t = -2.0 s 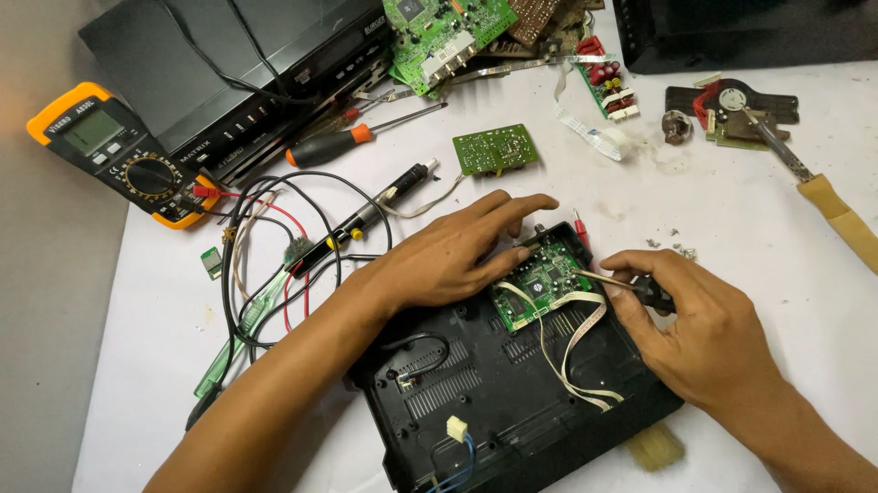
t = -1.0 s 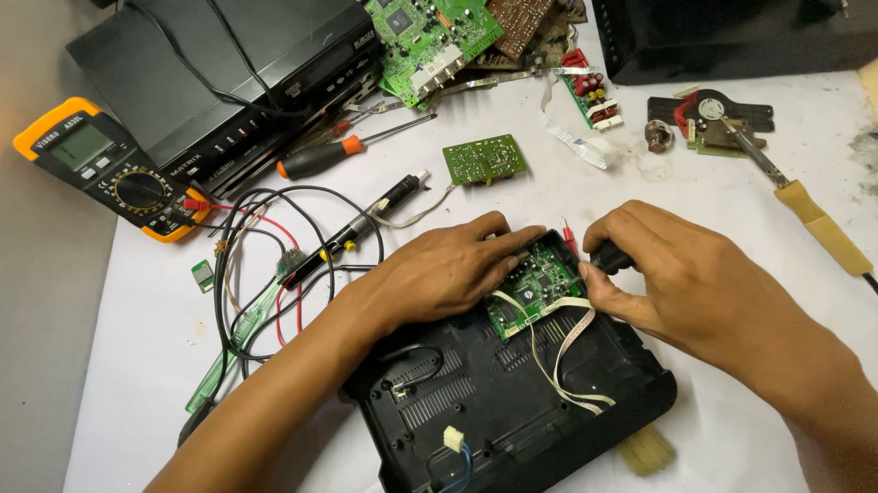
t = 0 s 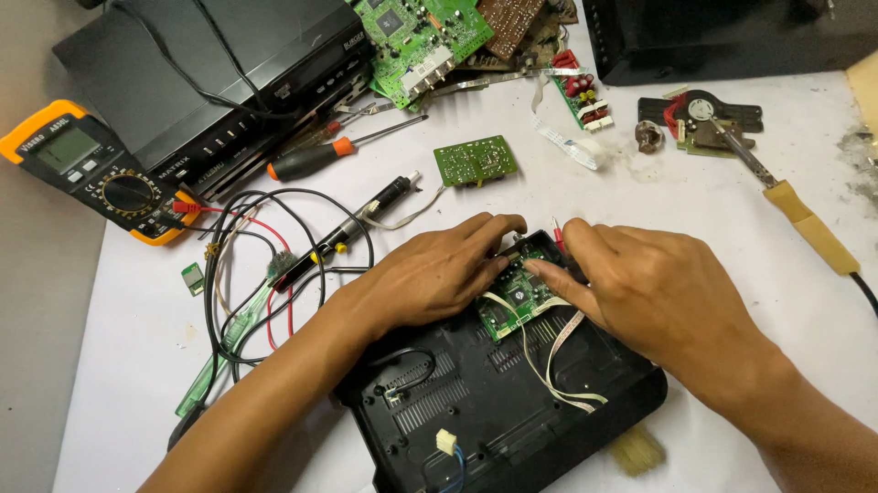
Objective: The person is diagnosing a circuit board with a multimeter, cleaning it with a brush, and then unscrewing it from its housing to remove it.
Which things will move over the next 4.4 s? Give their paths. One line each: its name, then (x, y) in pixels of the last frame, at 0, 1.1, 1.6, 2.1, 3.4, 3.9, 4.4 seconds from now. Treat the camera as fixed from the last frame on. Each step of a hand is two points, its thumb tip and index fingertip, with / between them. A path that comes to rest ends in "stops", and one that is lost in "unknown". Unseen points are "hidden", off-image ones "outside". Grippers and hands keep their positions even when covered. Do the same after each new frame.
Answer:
left hand: (506, 266)/(522, 228) (506, 263)/(536, 217) (507, 263)/(522, 231) (506, 265)/(523, 227) (506, 265)/(520, 233) (506, 265)/(526, 220) (502, 265)/(533, 227)
right hand: (533, 269)/(589, 261) (553, 278)/(577, 260) (558, 293)/(552, 268) (538, 293)/(562, 249) (536, 291)/(564, 243) (580, 285)/(544, 227) (604, 284)/(552, 251)

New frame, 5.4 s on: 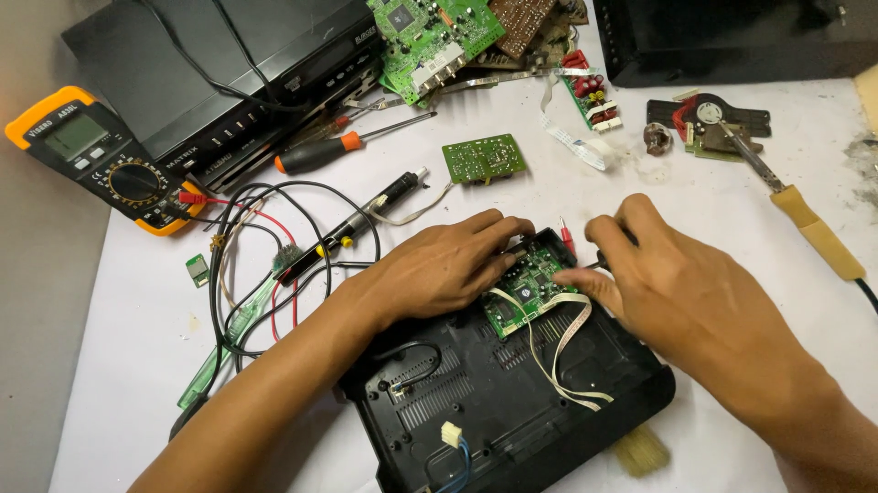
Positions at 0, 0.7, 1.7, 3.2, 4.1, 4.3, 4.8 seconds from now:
black-handled screwdriver: (598, 263) (649, 235) hidden hidden hidden hidden hidden
wide white ribbon cable: (561, 346) (561, 346) (561, 346) (558, 349) (557, 351) (559, 347) (558, 365)
left hand: (515, 261)/(531, 231) (513, 260)/(542, 218) (512, 248)/(533, 233) (516, 283)/(532, 232) (522, 317)/(531, 230) (524, 316)/(532, 229) (512, 277)/(539, 233)
right hand: (566, 278)/(605, 248) (627, 244)/(644, 229) (645, 286)/(658, 287) (560, 309)/(549, 307) (564, 297)/(553, 302) (577, 292)/(557, 300) (548, 345)/(545, 306)

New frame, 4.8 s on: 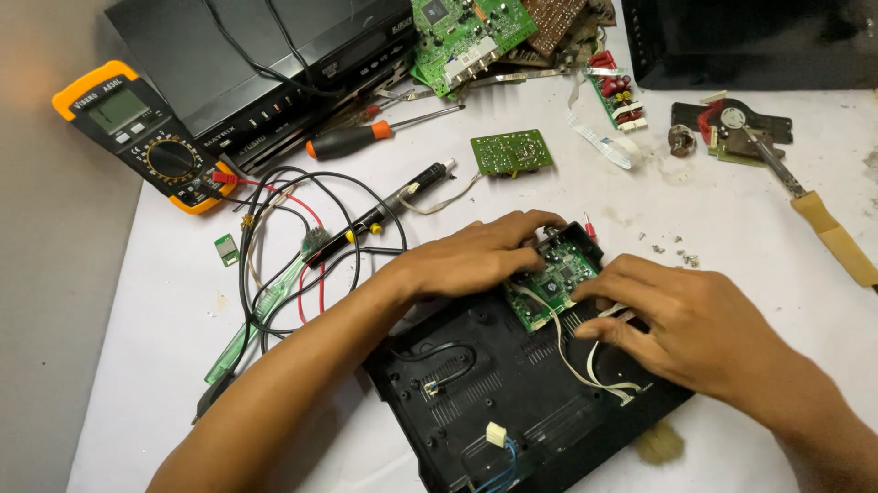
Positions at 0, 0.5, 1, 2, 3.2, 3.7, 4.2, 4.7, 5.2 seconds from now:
narrow white ribbon cable: (560, 340) (541, 302) (561, 347) (563, 336) (612, 335) (512, 396) (571, 318) stops
left hand: (543, 267)/(566, 227) (514, 314)/(559, 217) (506, 304)/(557, 216) (501, 298)/(559, 217) (514, 302)/(561, 214) stops
right hand: (575, 334)/(572, 297) (513, 294)/(535, 288) (512, 282)/(529, 295) (515, 279)/(530, 295) (662, 299)/(657, 282) (595, 373)/(526, 375) (606, 284)/(590, 255) (606, 268)/(586, 249) (578, 246)/(563, 219)

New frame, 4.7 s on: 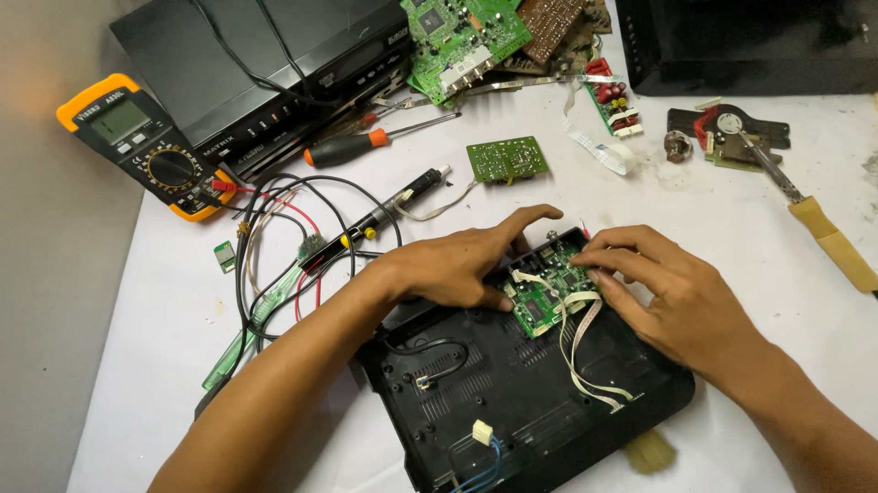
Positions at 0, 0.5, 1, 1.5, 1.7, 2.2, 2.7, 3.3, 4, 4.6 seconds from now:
green circuit board with RCA jacks and barcode labels: (550, 289) (553, 290) (549, 292) (552, 293) (552, 293) (552, 293) (551, 295) (544, 296) (543, 294) (574, 297)
left hand: (509, 311)/(556, 220) (509, 313)/(548, 223) (508, 308)/(544, 229) (508, 311)/(546, 230) (507, 313)/(547, 231) (508, 311)/(548, 229) (509, 311)/(550, 226) (507, 322)/(553, 230) (490, 300)/(553, 232) (508, 294)/(545, 249)
right hand: (595, 276)/(576, 257) (568, 254)/(553, 227) (564, 251)/(551, 225) (572, 244)/(565, 223) (570, 242)/(567, 219) (569, 241)/(565, 222) (572, 235)/(559, 216) (574, 290)/(556, 263) (591, 313)/(565, 304) (622, 323)/(615, 305)

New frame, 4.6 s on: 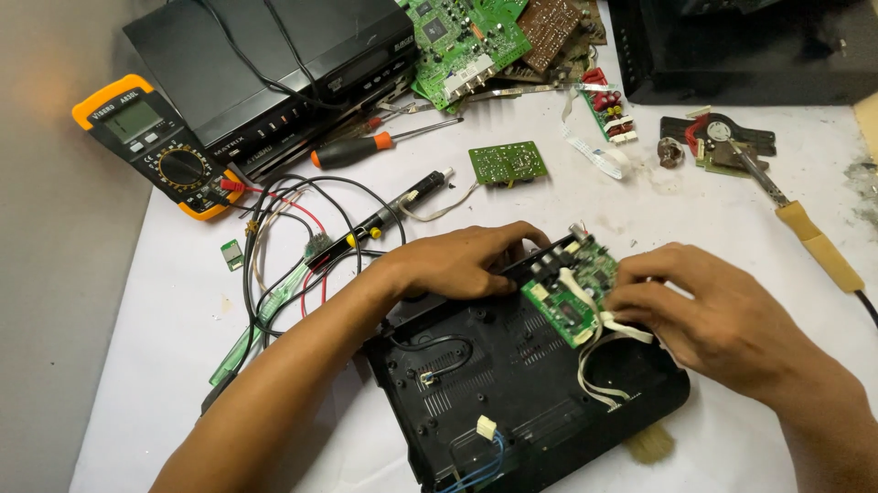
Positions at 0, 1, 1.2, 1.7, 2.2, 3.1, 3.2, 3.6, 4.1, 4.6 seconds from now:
black plastic device housing: (527, 379) (366, 270) (314, 271) (310, 285) (359, 134) (312, 37) (312, 36) (341, 41) (332, 63) (332, 63)
green circuit board with RCA jacks and barcode labels: (575, 290) (697, 184) (685, 184) (666, 197) (667, 197) (656, 204) (651, 206) (615, 238) (568, 300) (547, 295)
left hand: (510, 290)/(546, 246) (378, 175)/(414, 135) (360, 192)/(398, 177) (355, 217)/(391, 211) (314, 24)/(334, 49) (251, 24)/(206, 54) (248, 31)/(209, 47) (231, 49)/(92, 34) (519, 300)/(541, 247) (521, 324)/(504, 239)
right hand: (621, 316)/(613, 299) (721, 210)/(726, 214) (716, 212)/(715, 215) (706, 217)/(699, 218) (702, 218)/(703, 216) (695, 225)/(693, 219) (691, 229)/(686, 224) (643, 259)/(648, 253) (608, 306)/(580, 294) (578, 315)/(557, 297)

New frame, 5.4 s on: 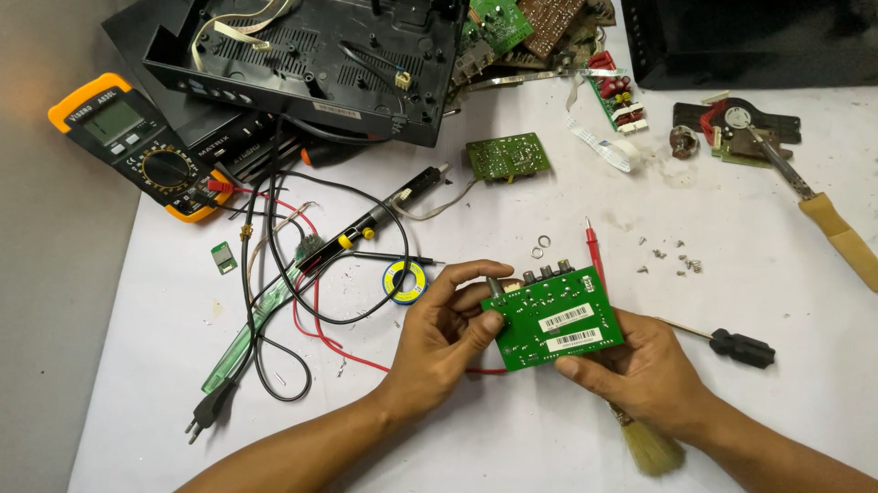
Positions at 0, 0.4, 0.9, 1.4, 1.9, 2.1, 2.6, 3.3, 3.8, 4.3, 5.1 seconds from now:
green circuit board with RCA jacks and barcode labels: (554, 319) (559, 330) (564, 339) (564, 342) (566, 331) (577, 339) (587, 348) (557, 314) (552, 314) (543, 327) (528, 290)
soldering iron with tan handle: (818, 208) (818, 208) (818, 208) (818, 208) (818, 208) (818, 208) (818, 208) (818, 208) (818, 208) (821, 212) (824, 191)
left hand: (500, 316)/(507, 272) (507, 331)/(507, 272) (516, 337)/(514, 279) (520, 354)/(513, 287) (520, 341)/(518, 300) (527, 347)/(527, 310) (535, 355)/(532, 338) (514, 315)/(507, 277) (507, 304)/(510, 263) (507, 312)/(513, 286) (504, 335)/(504, 267)
right hand: (559, 366)/(547, 332) (557, 377)/(549, 341) (560, 389)/(547, 351) (568, 395)/(547, 356) (554, 365)/(546, 345) (559, 351)/(561, 322) (578, 345)/(567, 320) (567, 345)/(582, 266) (607, 333)/(592, 267) (795, 237)/(807, 251) (864, 211)/(867, 193)

